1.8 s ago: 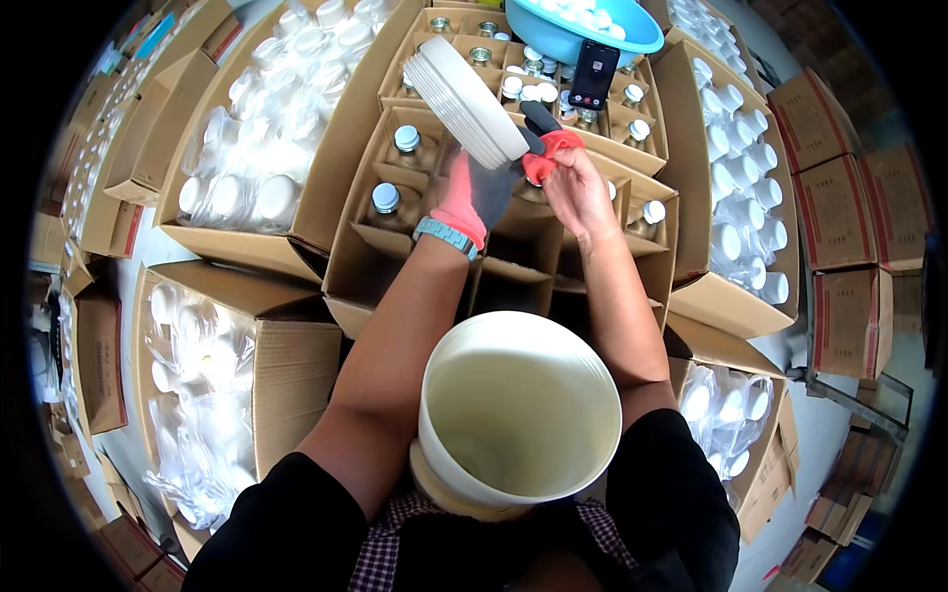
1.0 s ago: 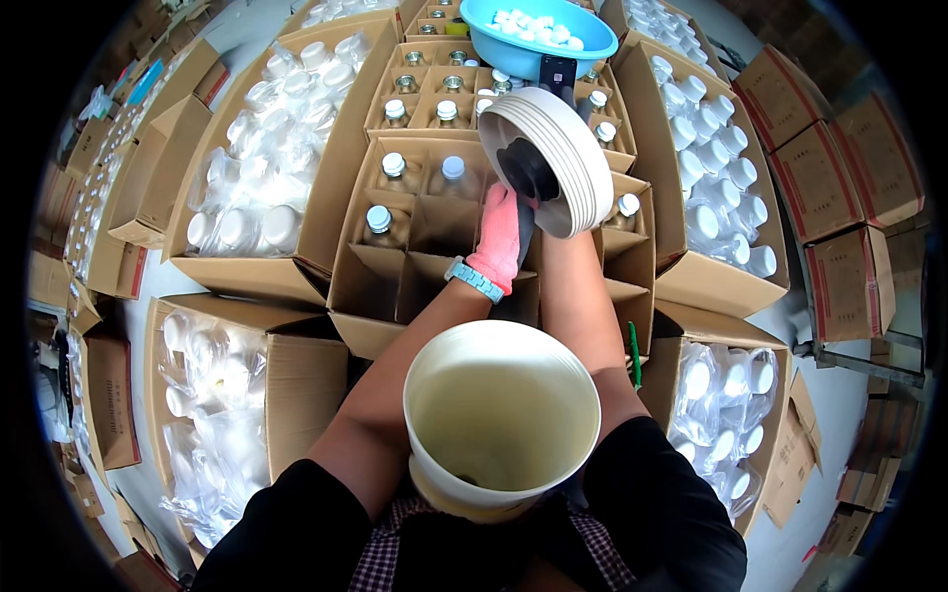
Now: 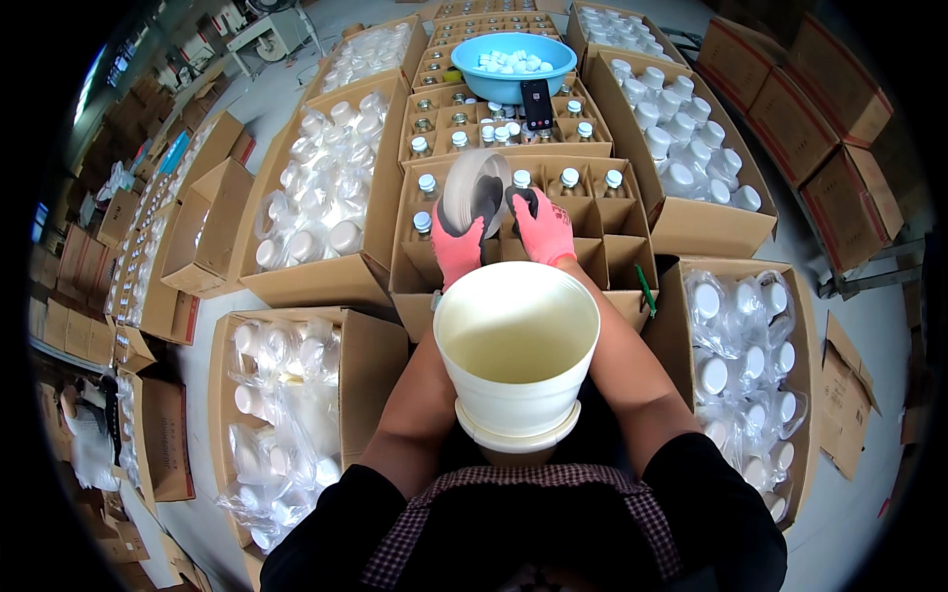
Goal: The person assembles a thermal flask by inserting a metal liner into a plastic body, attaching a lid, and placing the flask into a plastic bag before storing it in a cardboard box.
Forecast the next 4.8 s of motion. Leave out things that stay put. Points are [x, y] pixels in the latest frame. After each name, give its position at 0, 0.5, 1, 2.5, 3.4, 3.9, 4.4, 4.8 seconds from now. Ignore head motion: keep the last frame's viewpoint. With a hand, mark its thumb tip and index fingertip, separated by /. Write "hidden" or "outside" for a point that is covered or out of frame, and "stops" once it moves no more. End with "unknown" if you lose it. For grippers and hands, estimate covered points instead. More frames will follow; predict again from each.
grey round screw lid: [476, 192] [349, 277] [375, 227] [364, 265] [512, 264] [528, 265] [510, 266] [518, 272]
shiny silver flask liner: [567, 185] [565, 185] [575, 160] [473, 291] hidden hidden hidden hidden
left hand: [480, 217]/[449, 192] [431, 227]/[441, 211] [444, 219]/[457, 216] [328, 275]/[353, 239] [460, 311]/[468, 251] [504, 321]/[504, 272] [425, 268]/[474, 220] [434, 281]/[476, 249]
right hand: [505, 202]/[519, 186] [551, 184]/[563, 169] [573, 138]/[584, 114] [476, 312]/[484, 274] [579, 289]/[552, 229] [595, 245]/[544, 244] [559, 301]/[545, 246] [576, 300]/[556, 252]

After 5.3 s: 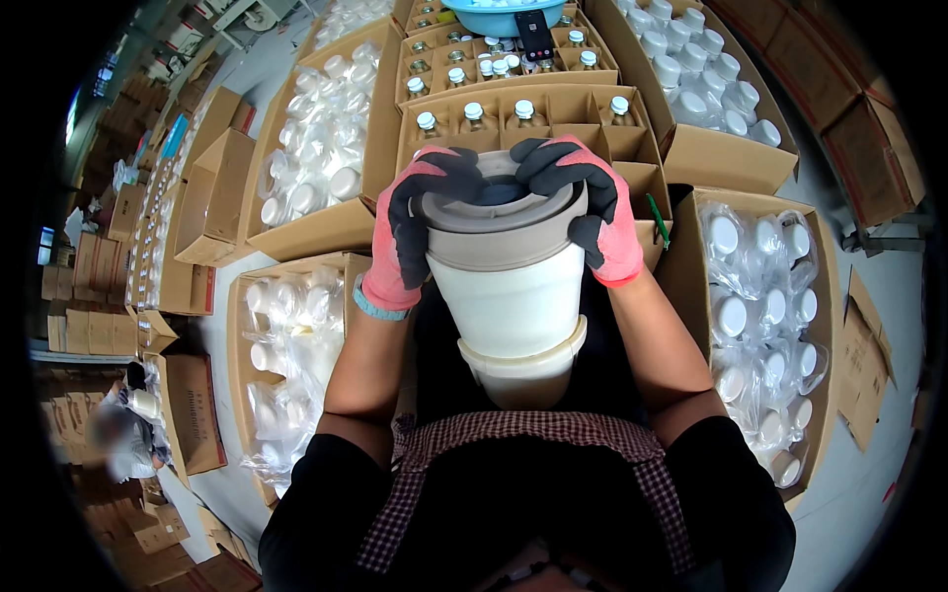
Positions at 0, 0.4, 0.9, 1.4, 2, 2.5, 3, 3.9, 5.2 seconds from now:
white plastic flask body: [512, 311] [537, 312] [530, 301] [485, 486] [533, 409] [575, 377] [600, 363] [583, 376] [548, 350]
grey round screw lid: [504, 210] [537, 194] [527, 183] [478, 510] [571, 428] [656, 363] [680, 325] [648, 342] [572, 267]
left hand: [424, 233]/[461, 184] [555, 268]/[537, 186] [475, 202]/[496, 173] [483, 252]/[491, 214] [502, 386]/[527, 339] [543, 391]/[554, 326] [564, 404]/[563, 328] [530, 375]/[537, 329] [485, 385]/[481, 328]
right hand: [564, 231]/[541, 185] [538, 131]/[514, 148] [586, 192]/[568, 149] [514, 581]/[411, 565] [580, 458]/[527, 382] [644, 383]/[620, 310] [642, 293]/[641, 237] [616, 387]/[626, 248] [645, 178]/[653, 167]

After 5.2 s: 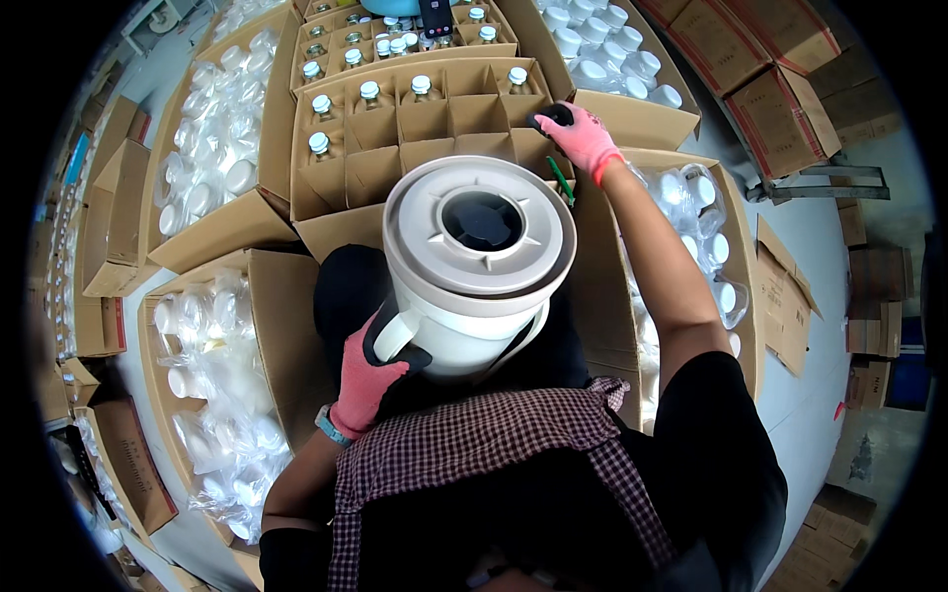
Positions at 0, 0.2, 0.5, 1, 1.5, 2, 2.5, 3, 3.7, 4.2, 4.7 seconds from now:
white plastic flask body: [467, 318] [459, 307] [461, 306] [486, 365] [479, 380] [484, 344] [454, 274] [482, 248] [460, 300] [460, 300] [433, 346]
grey round screw lid: [480, 229] [463, 205] [456, 200] [517, 288] [520, 308] [497, 247] [457, 170] [518, 137] [488, 191] [488, 191] [420, 254]
green-handled tool: [561, 181] [561, 153] [559, 101] [642, 347] [626, 379] [792, 99] hidden hidden hidden [552, 175] [552, 175]
clear plastic bag: hidden hidden hidden hidden hidden hidden hidden [230, 313] [294, 251] [408, 252] [386, 299]
left hand: [413, 364]/[396, 307] [404, 348]/[398, 303] [404, 335]/[412, 299] [396, 325]/[425, 280] [405, 342]/[444, 295] [405, 348]/[419, 294] [439, 332]/[404, 280] [250, 343]/[197, 331] [330, 194]/[330, 179] [398, 383]/[413, 346] [380, 413]/[382, 397]
right hand: [545, 135]/[551, 126] [541, 173]/[551, 168] [560, 96]/[552, 93] [657, 324]/[619, 344] [614, 377]/[609, 361] [738, 106]/[706, 86] [537, 173]/[551, 162] [576, 218]/[562, 192] [354, 175]/[342, 176] [540, 234]/[527, 213] [490, 293]/[482, 273]

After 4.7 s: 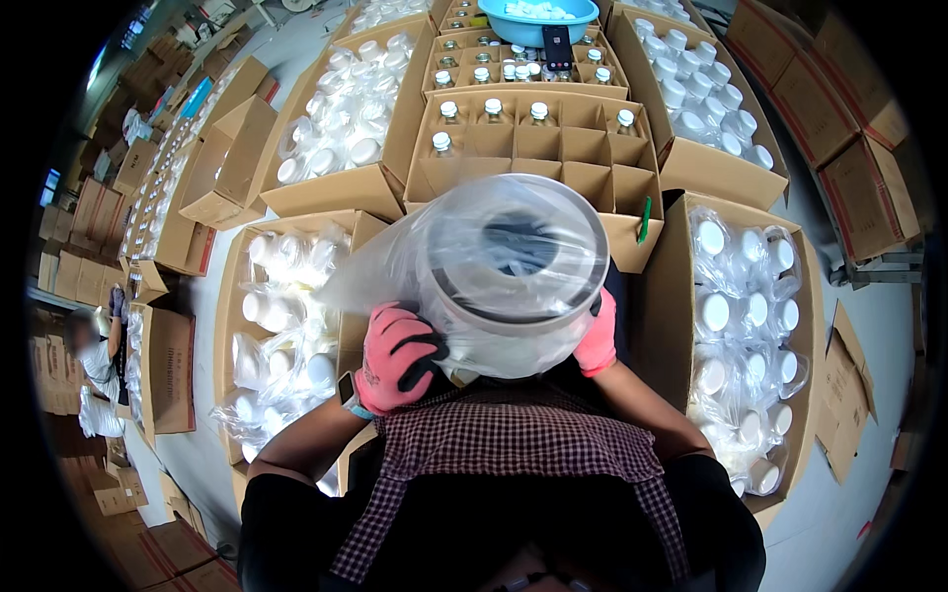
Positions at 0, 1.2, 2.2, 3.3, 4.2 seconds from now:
white plastic flask body: [504, 326] [283, 345] [317, 345] stops
clear plastic bag: [474, 281] [298, 338] [318, 351] [323, 344] [323, 344]
left hand: [436, 371]/[444, 352] [292, 382]/[283, 361] [234, 318]/[243, 306] [292, 320]/[273, 304] [289, 322]/[268, 314]
right hand: [568, 299]/[564, 279] [269, 346]/[249, 297] [321, 357]/[302, 320] [550, 60]/[590, 54] [544, 51]/[578, 41]

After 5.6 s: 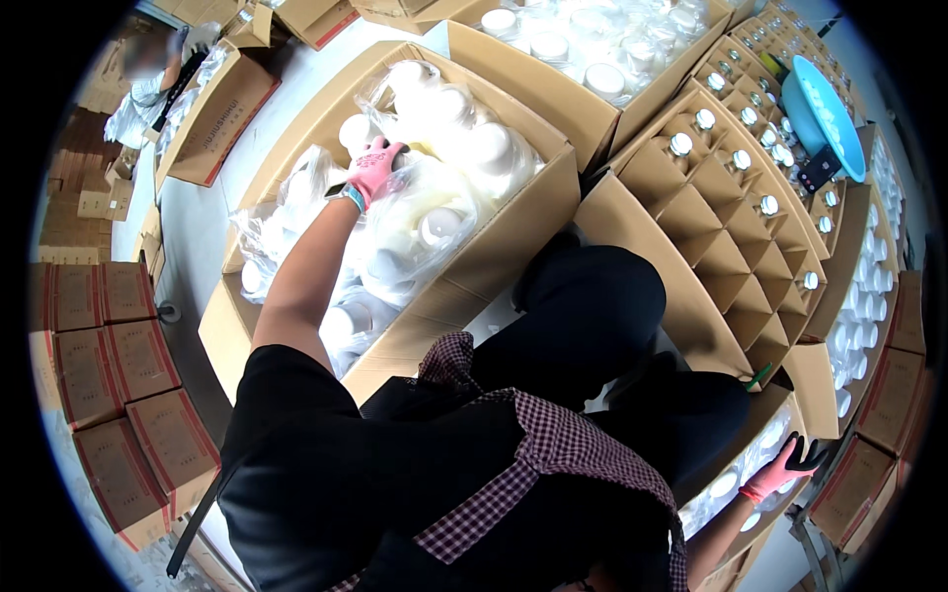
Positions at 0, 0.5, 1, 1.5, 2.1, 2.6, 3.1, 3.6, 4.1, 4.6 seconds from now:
white plastic flask body: [403, 166] [411, 156] [409, 162] [429, 86] [645, 218] [774, 285] [639, 321] [642, 330] [642, 326] [669, 373]
grey round screw lid: hidden hidden hidden [680, 190] [751, 360] [848, 463] [764, 398] [751, 326] [741, 298] [795, 425]
clear plastic bag: [407, 166] [417, 155] [414, 161] [403, 101] [675, 410] outside [680, 545] [699, 422] [699, 470] [699, 470]
left hand: [401, 184]/[399, 145] [402, 163]/[389, 138] [393, 177]/[406, 137] [91, 187]/[114, 127] [419, 75]/[483, 71] [646, 297]/[678, 200] [605, 402]/[654, 327] [743, 310]/[755, 274] [742, 222]/[766, 259] [704, 486]/[784, 451]
right hand: [797, 440]/[822, 453] [773, 470]/[806, 480] [744, 456]/[785, 458] [687, 383]/[743, 341] [684, 452]/[730, 436] [770, 544]/[804, 569] [741, 420]/[788, 391] [722, 366]/[734, 351] [780, 445]/[827, 427] [791, 333]/[794, 309]

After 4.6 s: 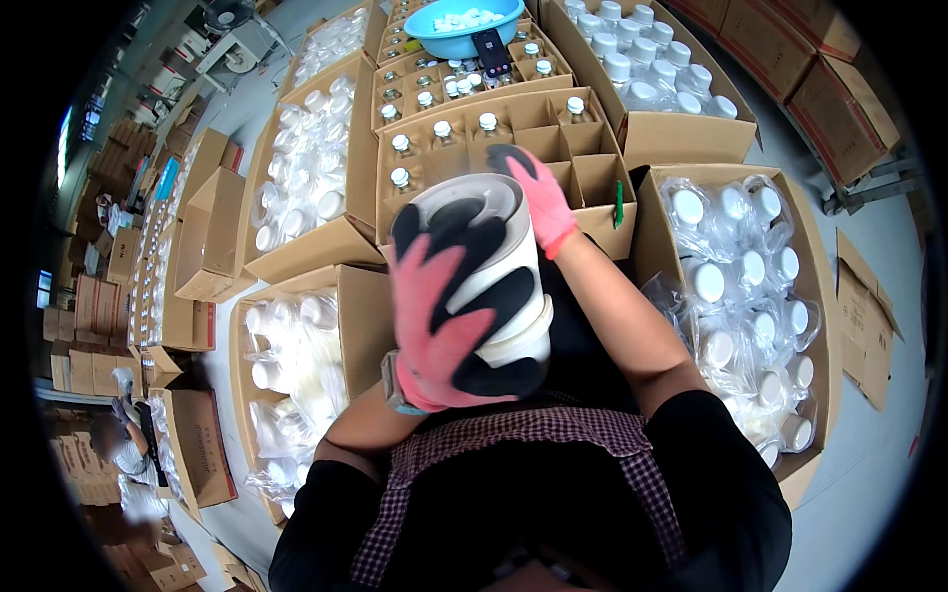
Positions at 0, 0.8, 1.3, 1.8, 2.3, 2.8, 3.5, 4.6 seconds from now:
grey round screw lid: [462, 219] [416, 147] [447, 151] [432, 149] [396, 159] [227, 287] [362, 219] [458, 200]
shiny silver flask liner: [573, 111] [573, 111] [573, 111] [550, 104] [525, 36] [359, 134] [468, 197] hidden
left hand: [506, 327]/[472, 239] [420, 174]/[415, 155] [451, 178]/[437, 161] [431, 165]/[421, 157] [416, 167]/[447, 149] [322, 175]/[301, 152] [426, 207]/[421, 173] [421, 244]/[425, 193]
right hand: [503, 170]/[492, 158] [445, 178]/[426, 132] [471, 141]/[476, 135] [532, 112]/[541, 106] [539, 24]/[554, 1] [489, 275]/[494, 126] [474, 195]/[448, 176] [504, 215]/[486, 169]

